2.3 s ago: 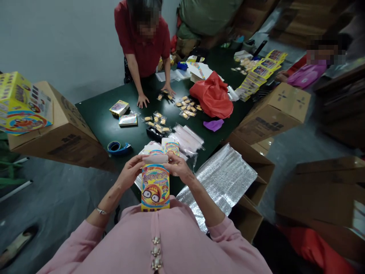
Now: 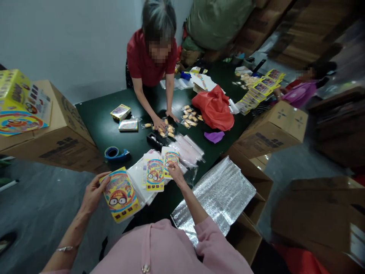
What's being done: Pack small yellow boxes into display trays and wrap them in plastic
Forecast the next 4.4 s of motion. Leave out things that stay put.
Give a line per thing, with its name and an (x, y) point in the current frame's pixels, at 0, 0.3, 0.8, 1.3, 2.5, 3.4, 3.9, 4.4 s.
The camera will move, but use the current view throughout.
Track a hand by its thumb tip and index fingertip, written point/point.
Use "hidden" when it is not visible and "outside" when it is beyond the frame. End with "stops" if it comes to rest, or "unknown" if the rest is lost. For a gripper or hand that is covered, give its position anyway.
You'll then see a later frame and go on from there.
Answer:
yellow cartoon snack box: (120, 195) (117, 204) (142, 168) (140, 164) (147, 164) (141, 159) (158, 160) (156, 162)
bunch of wrapped yellow snacks: (164, 129) (164, 129) (164, 129) (164, 129) (167, 150) (168, 149) (170, 141) (168, 143)
left hand: (111, 178)/(110, 174) (105, 187)/(106, 184) (136, 155)/(134, 153) (135, 152)/(133, 151) (144, 149)/(143, 148) (141, 145)/(143, 145) (157, 146)/(155, 146) (158, 145)/(155, 145)
right hand: (168, 167)/(171, 166) (168, 164)/(171, 160) (178, 143)/(182, 140) (179, 156)/(181, 156) (169, 159)/(172, 147) (174, 154)/(175, 150) (166, 152)/(172, 147) (169, 149)/(171, 144)

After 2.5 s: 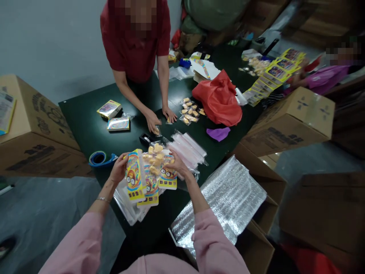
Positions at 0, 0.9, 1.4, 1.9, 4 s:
yellow cartoon snack box: (135, 175) (129, 168) (150, 168) (148, 171) (141, 183)
bunch of wrapped yellow snacks: (158, 158) (158, 158) (162, 146) (158, 150) (146, 127)
left hand: (131, 156)/(132, 155) (128, 151)/(131, 151) (149, 151)/(147, 150) (150, 149)/(148, 149) (131, 142)/(130, 138)
right hand: (164, 166)/(168, 150) (170, 159)/(171, 154) (161, 157)/(168, 149) (164, 154)/(166, 146) (170, 153)/(166, 138)

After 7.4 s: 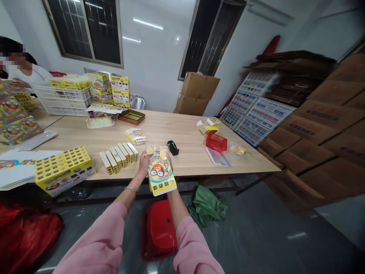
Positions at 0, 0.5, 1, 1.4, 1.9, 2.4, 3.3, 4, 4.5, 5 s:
yellow cartoon snack box: (161, 174) (158, 152) (151, 160) (129, 233) outside hidden (126, 222) (142, 181) (145, 171) (148, 173)
bunch of wrapped yellow snacks: (157, 152) (156, 144) (158, 152) stops
red plastic stool: (161, 226) (161, 226) (161, 226) (161, 226) hidden hidden (167, 221) (162, 192) (159, 173) hidden
left hand: (155, 154)/(152, 152) (154, 141)/(152, 142) (145, 147)/(142, 148) (113, 213)/(107, 215) outside unknown

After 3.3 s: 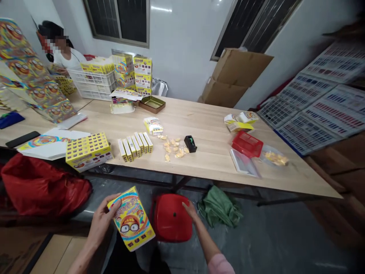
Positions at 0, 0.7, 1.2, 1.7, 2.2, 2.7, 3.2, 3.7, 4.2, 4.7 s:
yellow cartoon snack box: (131, 218) (153, 176) (157, 166) (160, 167) (159, 172) (161, 168) stops
red plastic stool: (173, 217) (172, 191) (171, 171) hidden hidden hidden hidden hidden hidden hidden
left hand: (122, 200)/(121, 196) (147, 163)/(145, 165) (155, 154)/(154, 157) (158, 157)/(155, 157) (156, 162)/(153, 160) (160, 156)/(157, 155) stops

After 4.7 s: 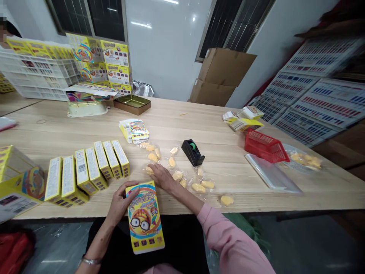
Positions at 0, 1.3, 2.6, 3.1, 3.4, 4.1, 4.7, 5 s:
yellow cartoon snack box: (144, 217) (154, 226) (165, 212) (180, 196) (176, 187) (177, 184) (176, 205) (162, 224)
bunch of wrapped yellow snacks: (165, 165) (182, 170) (173, 162) stops
left hand: (138, 189)/(137, 186) (149, 202)/(145, 195) (157, 192)/(152, 185) (172, 181)/(172, 175) (173, 183)/(176, 176) (173, 189)/(179, 182) (152, 192)/(169, 181) (159, 232)/(166, 221)
right hand: (152, 176)/(147, 168) (185, 192)/(185, 175) (201, 161)/(206, 164) (197, 185)/(195, 190) (186, 183)/(183, 187) (181, 179)/(176, 196) (183, 176)/(181, 169) (200, 195)/(201, 183)

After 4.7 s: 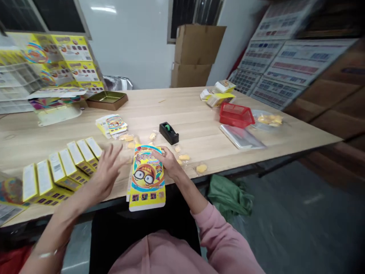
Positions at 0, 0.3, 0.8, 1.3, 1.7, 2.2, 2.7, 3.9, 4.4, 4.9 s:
yellow cartoon snack box: (148, 178) (132, 193) (147, 191) (146, 215) (149, 192) (154, 181) (153, 184) (154, 186) (149, 189) (147, 205)
small handful of wrapped yellow snacks: (201, 168) (201, 168) (201, 161) (184, 158) (183, 154) (164, 160) (164, 163) (157, 165) hidden hidden
left hand: (122, 171)/(132, 158) (130, 199)/(135, 189) (147, 173)/(144, 166) (148, 191)/(147, 190) (156, 177)/(154, 175) (160, 167)/(158, 165) (162, 171)/(160, 165) (161, 177)/(157, 166) (159, 179)/(157, 165) (158, 195)/(156, 180)
right hand: (149, 153)/(151, 149) (168, 166)/(172, 157) (197, 161)/(202, 160) (185, 162)/(185, 154) (187, 156)/(186, 151) (169, 157)/(163, 160) (169, 163)/(165, 162) (160, 165)/(160, 168) (156, 173)/(159, 173) (153, 201)/(156, 197)

